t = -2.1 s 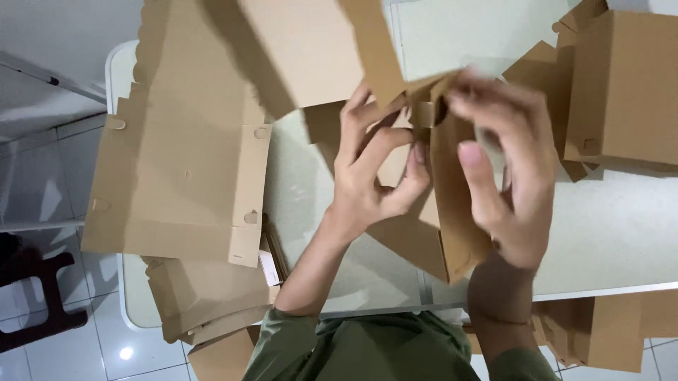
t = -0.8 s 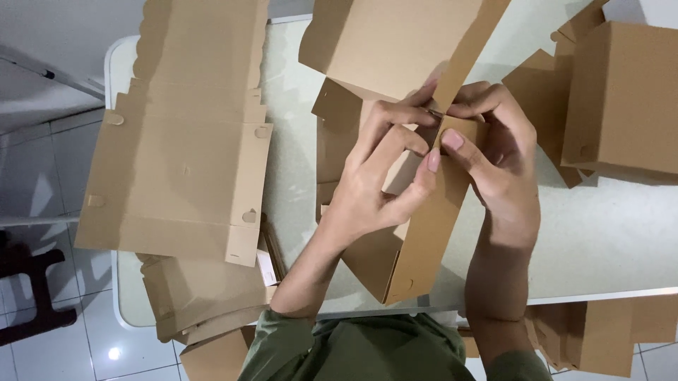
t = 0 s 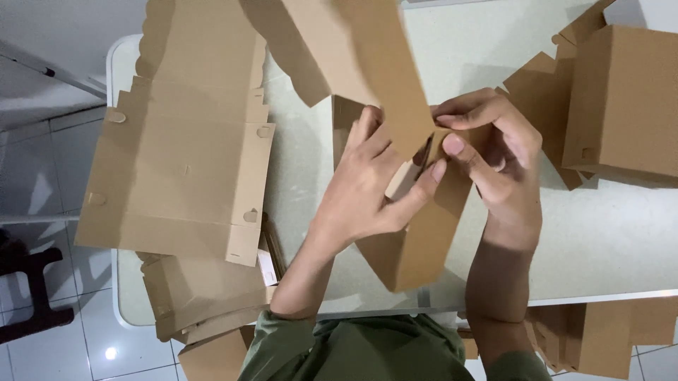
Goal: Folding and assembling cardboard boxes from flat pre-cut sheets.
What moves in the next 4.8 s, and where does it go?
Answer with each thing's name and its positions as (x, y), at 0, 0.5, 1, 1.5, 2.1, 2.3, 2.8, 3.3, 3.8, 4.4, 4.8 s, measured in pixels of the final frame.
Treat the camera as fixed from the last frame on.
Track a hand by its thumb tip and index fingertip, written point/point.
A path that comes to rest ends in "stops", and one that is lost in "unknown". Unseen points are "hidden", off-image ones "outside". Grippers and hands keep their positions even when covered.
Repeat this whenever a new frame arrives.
brown cardboard box with hinged scalloped lid: (392, 138) (395, 142) (397, 145) (372, 156) (386, 137) (375, 128) (390, 109) (388, 110) (360, 168) (371, 166) (373, 168)
left hand: (439, 165)/(429, 156) (426, 155)/(429, 146) (424, 149)/(427, 158) (351, 94)/(381, 94) (438, 122)/(399, 60) (441, 112)/(399, 48) (389, 166)/(390, 170) (343, 161)/(360, 160) (405, 190)/(404, 181) (405, 215)/(404, 210) (405, 231)/(417, 229)
right hand: (444, 137)/(449, 133) (431, 140)/(432, 136) (438, 135)/(432, 133) (439, 245)/(478, 84) (499, 142)/(468, 93) (515, 155)/(483, 123) (488, 203)/(546, 153) (445, 206)/(453, 194) (434, 159)/(484, 98) (416, 198)/(450, 151) (483, 156)/(475, 133)

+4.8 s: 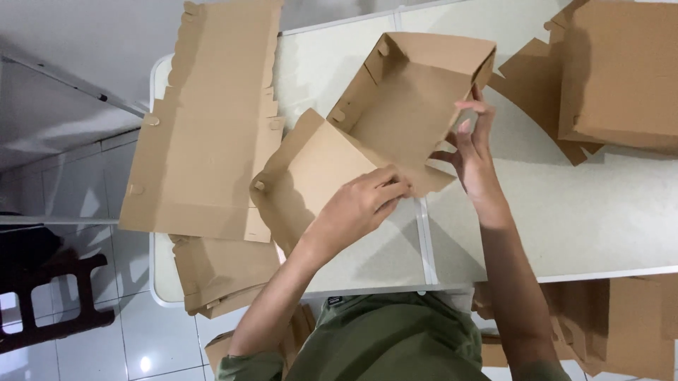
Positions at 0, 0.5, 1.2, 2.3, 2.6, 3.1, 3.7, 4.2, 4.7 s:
brown cardboard box with hinged scalloped lid: (368, 143) (365, 139) (353, 108) (361, 109) (382, 126) (395, 141) (389, 136) (375, 159) (378, 160)
left hand: (397, 197)/(409, 195) (423, 158)/(401, 124) (390, 66)/(386, 43) (425, 120)/(433, 76) (435, 133)/(448, 113) (443, 152)/(450, 140) (457, 156)/(444, 163) (448, 189)/(436, 186) (443, 186)/(437, 155)
right hand: (465, 124)/(460, 108) (436, 142)/(413, 115) (394, 122)/(442, 69) (445, 83)/(447, 61) (444, 102)/(457, 108) (486, 105)/(496, 110) (472, 102)/(481, 106) (443, 146)/(441, 153) (447, 150)/(445, 143)

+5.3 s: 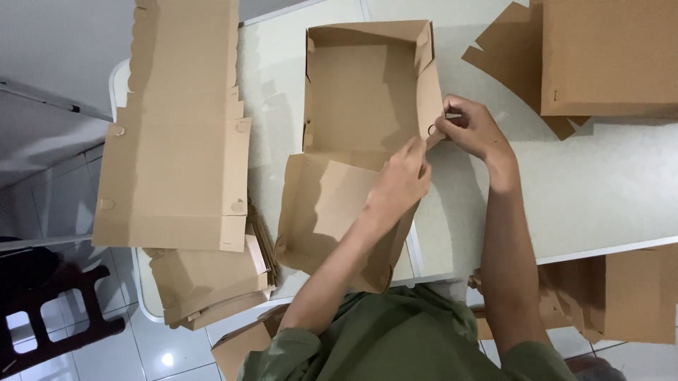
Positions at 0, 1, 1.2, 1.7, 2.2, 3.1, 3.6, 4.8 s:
brown cardboard box with hinged scalloped lid: (358, 153) (362, 155) (362, 154) (364, 152) (357, 155) (391, 172) (398, 186) (411, 195)
left hand: (420, 165)/(425, 149) (440, 166)/(429, 169) (432, 165)/(429, 171) (441, 171)/(434, 160) (372, 160)/(360, 144) (339, 187)/(349, 203) (390, 137)/(392, 98) (375, 128)/(381, 124)
right hand: (432, 121)/(443, 124) (432, 131)/(440, 128) (429, 130)/(430, 118) (432, 128)/(433, 122) (428, 152)/(449, 136) (425, 119)/(415, 90) (422, 125)/(407, 113) (411, 146)/(399, 140)

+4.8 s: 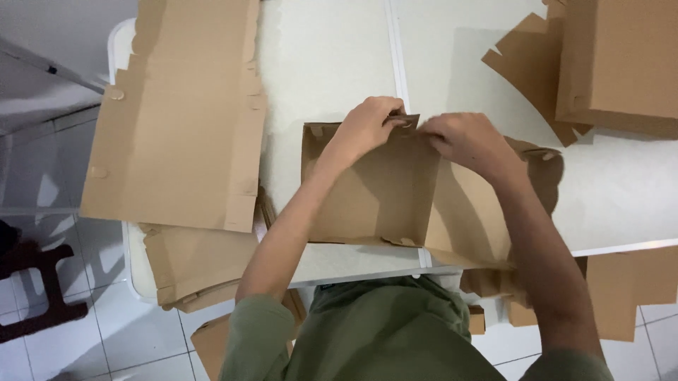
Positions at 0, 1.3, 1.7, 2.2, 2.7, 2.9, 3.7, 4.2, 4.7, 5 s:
brown cardboard box with hinged scalloped lid: (426, 190) (383, 119) (371, 54) (360, 111) (363, 119) (363, 121) (396, 124) (388, 122) (392, 111) (384, 104)
left hand: (395, 121)/(401, 118) (314, 83)/(334, 76) (285, 55)/(293, 50) (346, 161)/(337, 160) (343, 183)/(349, 175) (353, 181)/(362, 180) (430, 95)/(419, 101) (422, 90)/(413, 105) (403, 80)/(405, 95) (402, 72)/(407, 88)
right hand: (432, 142)/(419, 135) (439, 179)/(473, 121) (419, 181)/(451, 105) (477, 112)/(480, 100) (411, 220)/(421, 192) (403, 201)/(416, 166) (435, 77)/(456, 94) (444, 77)/(450, 89) (419, 87)/(430, 96) (415, 89)/(427, 97)

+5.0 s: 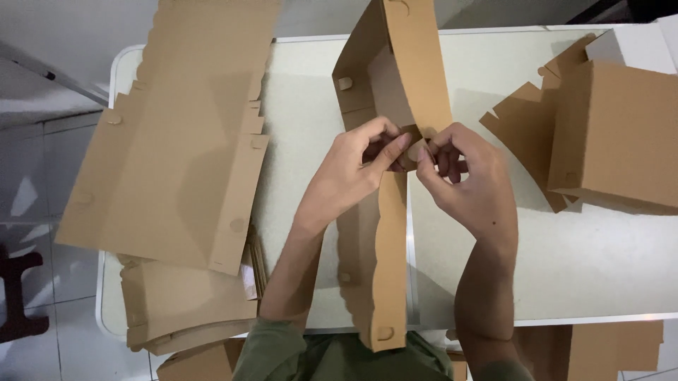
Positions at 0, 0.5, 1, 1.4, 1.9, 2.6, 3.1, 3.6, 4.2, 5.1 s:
brown cardboard box with hinged scalloped lid: (387, 164) (384, 164) (386, 165) (382, 164) (384, 162) (381, 162) (377, 161) (383, 158) (379, 160) (397, 176)
left hand: (407, 139)/(411, 153) (401, 141)/(406, 149) (404, 139)/(406, 145) (405, 142)/(406, 143) (409, 150)/(406, 138) (405, 150)/(407, 144) (401, 145)/(399, 138) (402, 140)/(398, 130) (402, 141)/(402, 129) (400, 148)/(427, 129)
right hand: (419, 151)/(429, 160) (428, 145)/(433, 155) (425, 142)/(430, 153) (425, 142)/(431, 152) (425, 137)/(430, 151) (421, 140)/(426, 155) (416, 141)/(428, 133) (420, 139)/(421, 138) (419, 139)/(419, 119) (431, 143)/(437, 147)

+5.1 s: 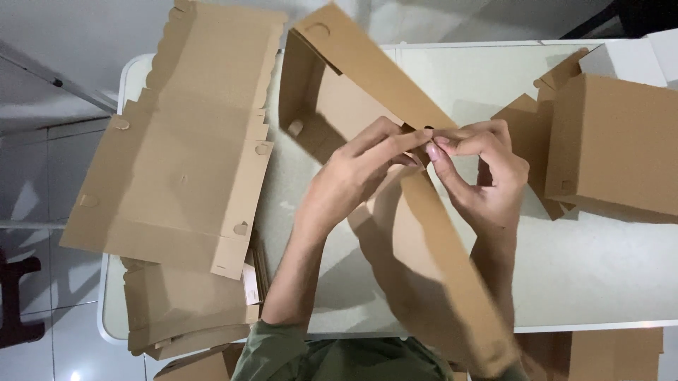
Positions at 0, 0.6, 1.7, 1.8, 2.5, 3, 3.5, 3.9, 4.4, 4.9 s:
brown cardboard box with hinged scalloped lid: (397, 180) (381, 179) (380, 154) (394, 160) (423, 166) (416, 164) (415, 165) stops
left hand: (400, 153)/(426, 134) (379, 139)/(383, 147) (371, 119)/(369, 109) (380, 127)/(377, 115) (387, 136)/(397, 134) (382, 133)/(400, 128) (379, 136)/(400, 129) (374, 130)/(393, 134) (371, 131)/(387, 145) (393, 140)/(395, 142)
right hand: (430, 148)/(436, 153) (422, 170)/(413, 149) (517, 184)/(497, 137) (544, 162)/(529, 119) (425, 142)/(415, 125) (431, 138)/(420, 126) (429, 137)/(422, 132) (431, 138)/(421, 130) (431, 140)/(422, 136) (415, 153)/(412, 144)

